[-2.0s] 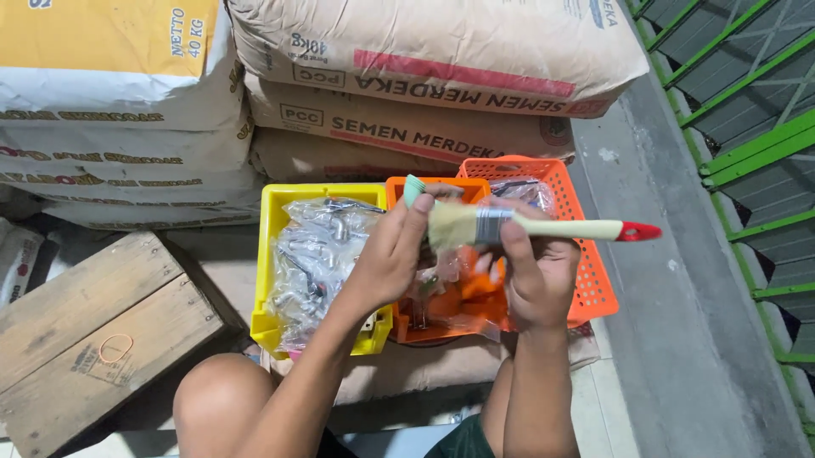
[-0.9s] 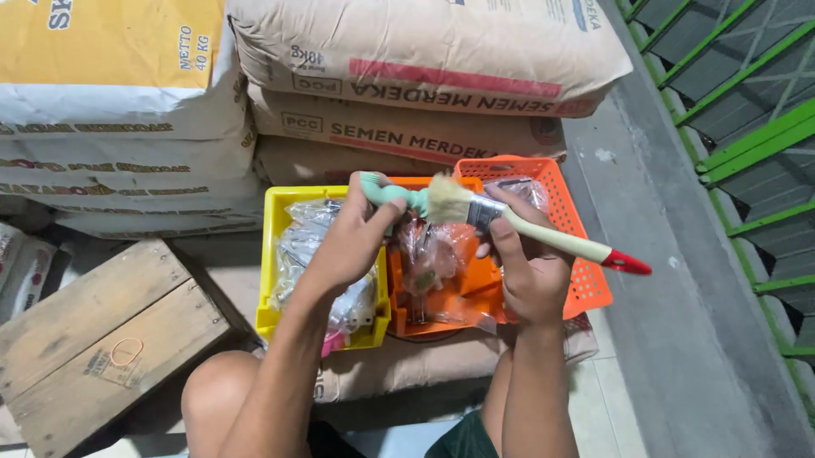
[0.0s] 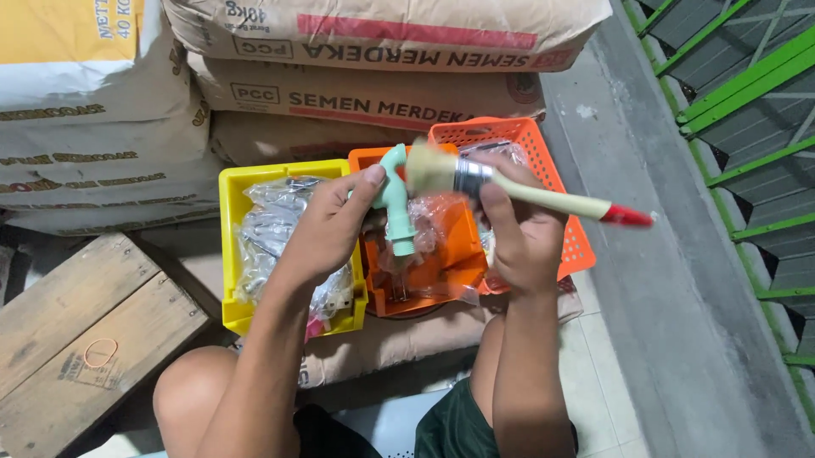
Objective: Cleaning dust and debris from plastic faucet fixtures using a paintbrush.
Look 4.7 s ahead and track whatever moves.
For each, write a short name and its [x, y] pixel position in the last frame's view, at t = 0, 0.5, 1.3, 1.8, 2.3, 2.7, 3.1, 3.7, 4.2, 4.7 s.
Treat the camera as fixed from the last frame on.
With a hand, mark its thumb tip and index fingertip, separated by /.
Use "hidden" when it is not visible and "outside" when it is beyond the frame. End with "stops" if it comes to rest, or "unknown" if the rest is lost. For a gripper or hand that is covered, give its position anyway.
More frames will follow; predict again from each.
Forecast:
mint green plastic faucet: [395, 200] [387, 211] [389, 180] [387, 181] [375, 171] [369, 181] [365, 192] [385, 233] [382, 237] [396, 222]
cream paintbrush with red tip: [525, 192] [523, 207] [559, 210] [530, 204] [541, 210] [548, 222] [512, 239] [539, 232] [541, 222] [537, 215]
left hand: [373, 168]/[398, 205] [367, 173]/[387, 214] [385, 201]/[402, 164] [381, 206]/[407, 164] [354, 157]/[385, 164] [334, 148]/[384, 173] [345, 150]/[388, 190] [389, 177]/[417, 223] [394, 175]/[421, 221] [391, 182]/[420, 215]
right hand: [489, 184]/[477, 158] [470, 193]/[461, 165] [515, 199]/[502, 171] [481, 192]/[470, 165] [487, 196]/[476, 172] [505, 214]/[491, 181] [465, 242]/[450, 212] [502, 234]/[475, 213] [495, 221]/[470, 200] [481, 197]/[469, 169]

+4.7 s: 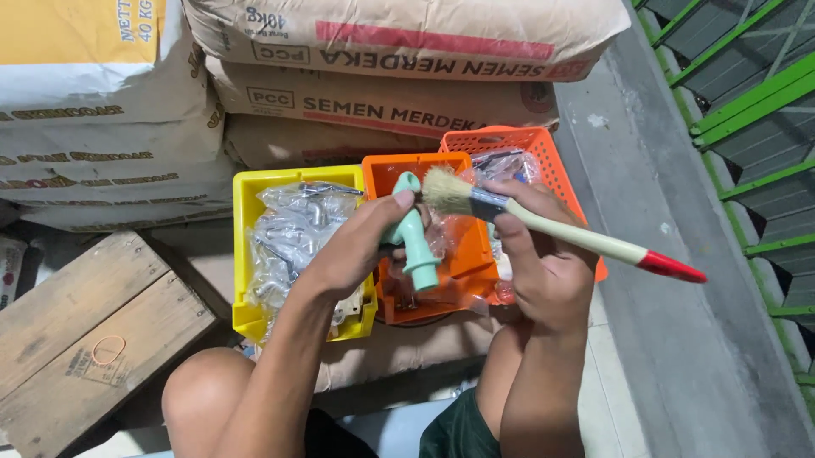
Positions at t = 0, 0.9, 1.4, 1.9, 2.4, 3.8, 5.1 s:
mint green plastic faucet: [411, 230] [413, 200] [401, 206] [425, 202] [399, 208] [395, 214] [395, 221]
cream paintbrush with red tip: [556, 229] [553, 228] [548, 239] [573, 220] [546, 223] [552, 245] [542, 248]
left hand: [408, 191]/[434, 224] [400, 178]/[426, 187] [409, 196]/[422, 185] [421, 229]/[427, 194] [415, 219]/[411, 193] [388, 176]/[406, 136] [336, 178]/[435, 173]
right hand: [500, 209]/[488, 181] [514, 205]/[510, 171] [499, 226]/[487, 194] [536, 204]/[531, 167] [501, 211]/[490, 180] [512, 242]/[483, 223] [489, 229]/[468, 203]

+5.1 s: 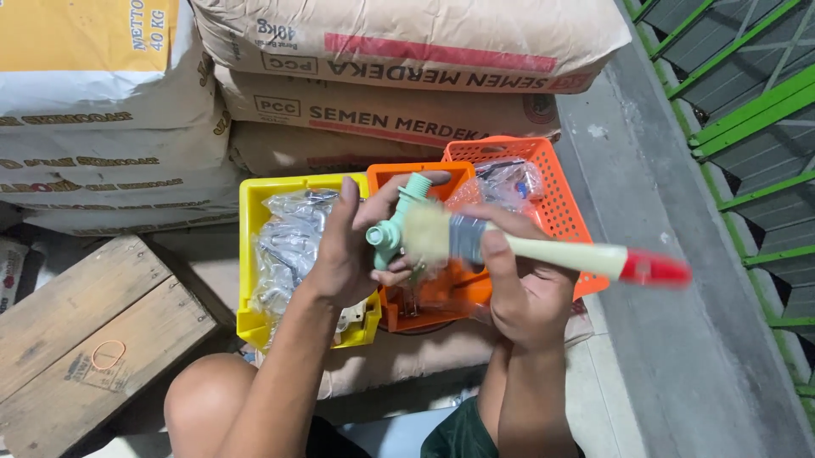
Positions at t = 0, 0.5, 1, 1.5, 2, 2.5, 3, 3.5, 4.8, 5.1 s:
mint green plastic faucet: [397, 224] [405, 197] [407, 200] [405, 196] [406, 197] [403, 197] [411, 188] [415, 188] [406, 194] [406, 194]
cream paintbrush with red tip: [542, 251] [516, 260] [557, 247] [520, 257] [499, 273] [535, 245] [517, 265] [525, 256] [580, 243] [529, 266]
left hand: [340, 181]/[436, 177] [406, 200]/[435, 175] [387, 178]/[424, 177] [381, 176]/[416, 170] [382, 176]/[421, 181] [377, 173]/[421, 180] [388, 177]/[420, 166] [396, 187]/[423, 181] [396, 202]/[416, 176] [390, 207]/[410, 170]
right hand: [491, 232]/[470, 207] [472, 240]/[469, 199] [511, 220]/[506, 188] [461, 228]/[460, 195] [439, 267]/[426, 240] [490, 219]/[488, 183] [456, 249]/[445, 215] [476, 245]/[466, 207] [559, 222]/[556, 174] [488, 247]/[492, 207]

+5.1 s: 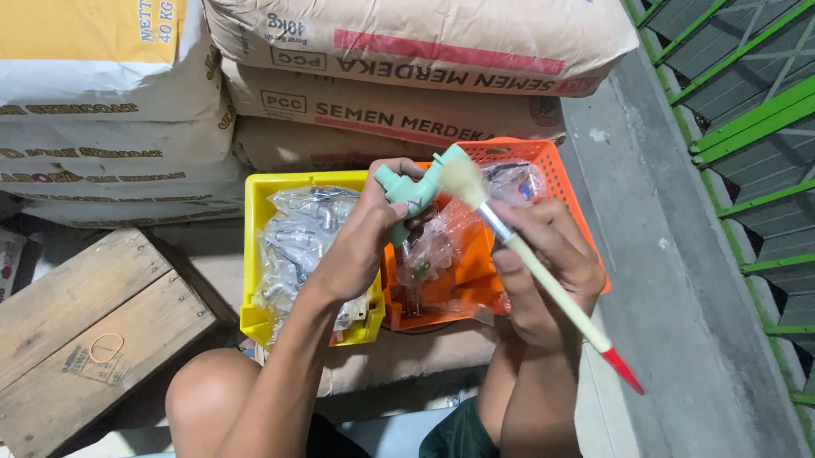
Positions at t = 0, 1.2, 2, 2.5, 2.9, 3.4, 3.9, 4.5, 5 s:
mint green plastic faucet: [414, 192] [394, 200] [396, 197] [384, 177] [345, 175] [359, 168] [410, 166] [381, 179] [396, 202]
cream paintbrush with red tip: [536, 267] [539, 252] [535, 215] [450, 224] [495, 255] [488, 253] [509, 235] [524, 242] [534, 224]
left hand: [398, 204]/[418, 168] [368, 169]/[407, 191] [381, 170]/[424, 190] [350, 155]/[408, 170] [325, 169]/[363, 176] [337, 160]/[378, 173] [398, 201]/[402, 165] [351, 145]/[391, 149] [369, 155]/[418, 204]
right hand: [495, 247]/[500, 207] [491, 233]/[484, 192] [512, 223]/[465, 240] [438, 228]/[417, 253] [458, 259]/[445, 223] [454, 246]/[448, 215] [478, 227]/[477, 191] [512, 241]/[507, 202] [516, 218]/[511, 181]

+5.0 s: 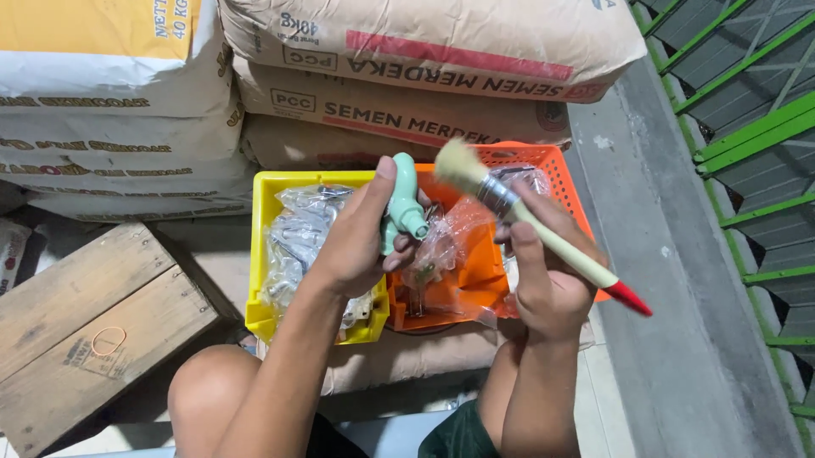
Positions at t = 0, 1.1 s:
mint green plastic faucet: [404, 204] [423, 216]
cream paintbrush with red tip: [540, 228] [572, 258]
left hand: [378, 156]/[425, 205] [409, 179]/[442, 211]
right hand: [523, 221]/[518, 185] [564, 247]/[528, 235]

